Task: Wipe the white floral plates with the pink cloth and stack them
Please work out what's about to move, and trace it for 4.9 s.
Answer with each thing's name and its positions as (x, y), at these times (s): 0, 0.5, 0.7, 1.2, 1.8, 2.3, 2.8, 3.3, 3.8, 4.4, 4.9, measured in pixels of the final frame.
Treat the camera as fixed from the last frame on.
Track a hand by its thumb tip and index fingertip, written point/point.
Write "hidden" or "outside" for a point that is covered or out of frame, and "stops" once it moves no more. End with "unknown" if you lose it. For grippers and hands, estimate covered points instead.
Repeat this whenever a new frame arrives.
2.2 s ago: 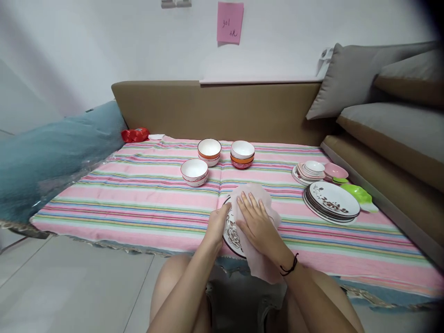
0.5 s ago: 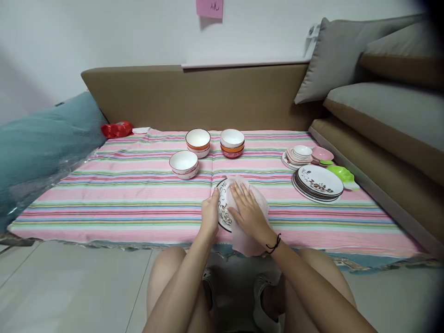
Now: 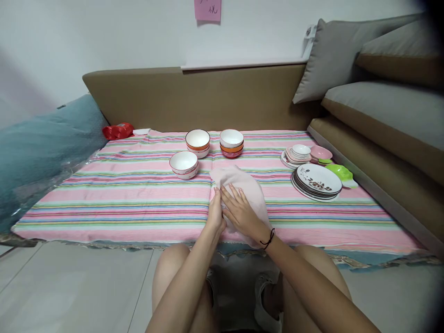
white floral plate: (240, 204) (244, 206) (244, 207) (248, 215) (248, 214) (234, 202) (240, 204) (237, 202) (237, 203) (212, 190) (222, 193)
pink cloth: (241, 199) (246, 208) (245, 206) (256, 216) (251, 218) (246, 210) (245, 210) (248, 206) (243, 208) (233, 196) (231, 196)
left hand: (217, 186)/(224, 184) (222, 192)/(238, 189) (222, 191)/(234, 186) (228, 191)/(245, 190) (236, 192)/(244, 195) (221, 186)/(224, 185) (225, 189)/(227, 185) (218, 187)/(228, 183) (215, 189)/(228, 185) (189, 183)/(201, 174) (198, 186)/(212, 181)
right hand: (222, 211)/(218, 192) (228, 201)/(225, 182) (225, 205)/(221, 186) (235, 198)/(229, 191) (253, 177)/(253, 189) (230, 201)/(234, 180) (226, 210)/(223, 189) (234, 201)/(236, 183) (225, 215)/(217, 198) (231, 204)/(226, 193) (214, 228)/(208, 209)

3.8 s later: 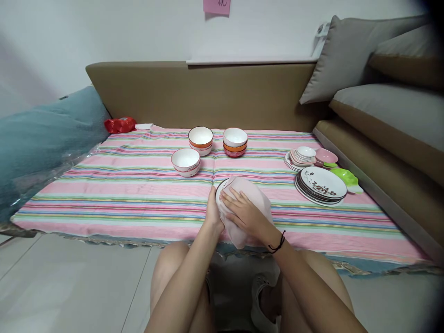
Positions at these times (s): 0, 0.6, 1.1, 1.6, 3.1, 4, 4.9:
white floral plate: (239, 203) (214, 189) (224, 193) (231, 199) (244, 228) (232, 200) (240, 204)
pink cloth: (245, 209) (236, 197) (233, 197) (239, 202) (252, 220) (241, 205) (253, 208)
left hand: (217, 188)/(230, 185) (191, 181)/(203, 172) (200, 184)/(214, 180) (208, 182)/(225, 180) (246, 215)/(244, 201) (216, 185)/(224, 184) (222, 190)/(215, 204)
right hand: (226, 215)/(219, 197) (233, 205)/(228, 193) (214, 229)/(209, 208) (228, 210)/(225, 191) (247, 188)/(244, 180) (250, 191)/(247, 194) (258, 189)/(253, 187)

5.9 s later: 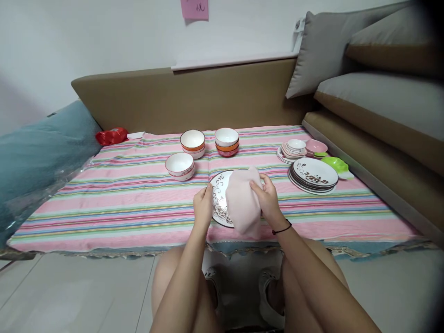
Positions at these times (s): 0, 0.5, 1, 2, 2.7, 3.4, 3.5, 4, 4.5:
white floral plate: (233, 199) (231, 204) (232, 211) (226, 199) (231, 219) (230, 217) (231, 229) (225, 200) (233, 212)
pink cloth: (243, 201) (242, 206) (243, 214) (239, 206) (244, 216) (246, 215) (245, 223) (242, 205) (250, 210)
left hand: (212, 185)/(209, 199) (209, 186)/(206, 203) (215, 188)/(211, 204) (205, 185)/(204, 201) (225, 191)/(214, 206) (222, 189)/(216, 206) (227, 194)/(217, 210) (206, 183)/(208, 192) (222, 186)/(217, 202)
right hand: (251, 181)/(253, 176) (249, 184)/(245, 184) (246, 185)/(251, 195) (242, 191)/(249, 197) (242, 193)/(249, 198) (243, 191)/(241, 193) (239, 197)/(237, 201) (245, 191)/(247, 197) (250, 188)/(247, 188)

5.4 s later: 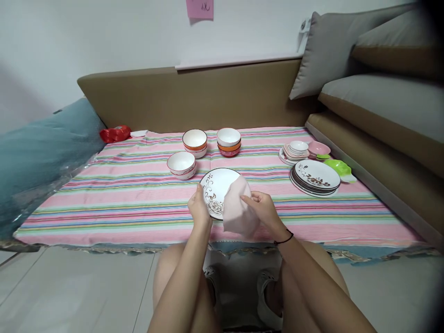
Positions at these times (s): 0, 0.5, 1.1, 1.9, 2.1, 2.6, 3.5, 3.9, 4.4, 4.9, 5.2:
white floral plate: (223, 193) (229, 195) (234, 208) (233, 209) (233, 215) (219, 193) (235, 206) (224, 189) (247, 197) (235, 190) (235, 182)
pink cloth: (239, 206) (245, 204) (248, 209) (251, 209) (251, 216) (238, 210) (253, 206) (241, 208) (269, 201) (258, 199) (251, 204)
left hand: (202, 183)/(207, 186) (210, 184)/(213, 197) (220, 186)/(215, 203) (219, 187)/(217, 200) (223, 190)/(217, 203) (196, 183)/(202, 187) (221, 186)/(215, 199) (201, 182)/(208, 187) (225, 182)/(231, 184) (215, 181)/(224, 182) (221, 180)/(229, 179)
right hand: (242, 196)/(250, 204) (248, 189)/(254, 196) (246, 190)/(250, 183) (249, 189)/(250, 193) (246, 191)/(253, 198) (236, 196)/(240, 203) (249, 183)/(256, 193) (243, 188)/(247, 196) (263, 179)/(266, 188) (258, 180)/(261, 189) (254, 185)/(255, 193)

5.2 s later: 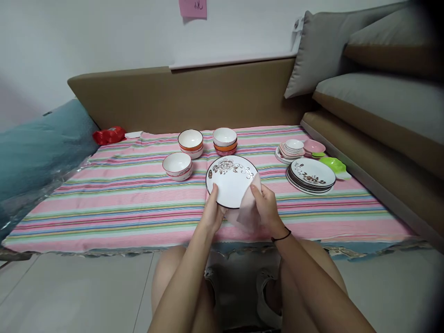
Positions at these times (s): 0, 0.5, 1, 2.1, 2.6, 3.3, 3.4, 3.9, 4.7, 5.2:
white floral plate: (232, 182) (239, 204) (226, 190) (223, 189) (238, 204) (240, 226) (237, 218) (225, 196) (224, 194) (229, 202)
pink cloth: (248, 204) (260, 200) (251, 205) (249, 204) (258, 201) (255, 211) (254, 206) (250, 201) (232, 199) (239, 208)
left hand: (217, 181)/(225, 180) (227, 188)/(229, 195) (209, 181)/(213, 186) (206, 182)/(210, 187) (225, 187)/(228, 196) (234, 199)/(230, 210) (229, 194)/(229, 205) (211, 183)/(214, 191) (208, 183)/(212, 191) (215, 186)/(217, 199)
right hand: (251, 185)/(252, 193) (253, 183)/(264, 194) (247, 188)/(253, 198) (245, 187)/(249, 198) (249, 190)/(250, 185) (241, 199)/(238, 191) (242, 193)/(242, 192) (250, 185)/(244, 177) (228, 210)/(217, 202) (233, 200)/(227, 185)

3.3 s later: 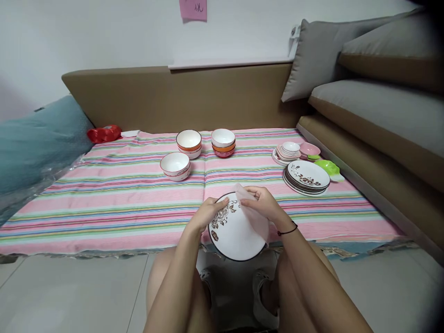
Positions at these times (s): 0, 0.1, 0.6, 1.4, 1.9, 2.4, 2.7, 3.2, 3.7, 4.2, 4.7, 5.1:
white floral plate: (238, 227) (235, 218) (224, 196) (222, 194) (227, 202) (228, 199) (221, 193) (235, 207) (233, 207) (238, 216) (234, 211) (222, 194)
pink cloth: (253, 212) (252, 206) (248, 201) (231, 199) (237, 209) (232, 204) (229, 205) (239, 216) (236, 210) (237, 206) (246, 215) (239, 221)
left hand: (232, 199)/(229, 210) (228, 194)/(227, 205) (209, 183)/(212, 191) (207, 183)/(210, 192) (214, 186)/(215, 199) (206, 184)/(216, 199) (191, 184)/(206, 188) (211, 190)/(219, 208) (212, 190)/(216, 209) (222, 193)/(219, 212) (212, 191)/(207, 212) (195, 189)/(209, 199)
right hand: (240, 199)/(236, 191) (240, 193)/(240, 192) (249, 185)/(243, 178) (226, 210)/(216, 202) (231, 200)/(225, 186) (218, 219)/(210, 201) (232, 212)/(219, 204) (227, 207)/(221, 194) (221, 213)/(215, 201) (231, 194)/(231, 180) (250, 193)/(246, 195) (244, 203)/(245, 202)

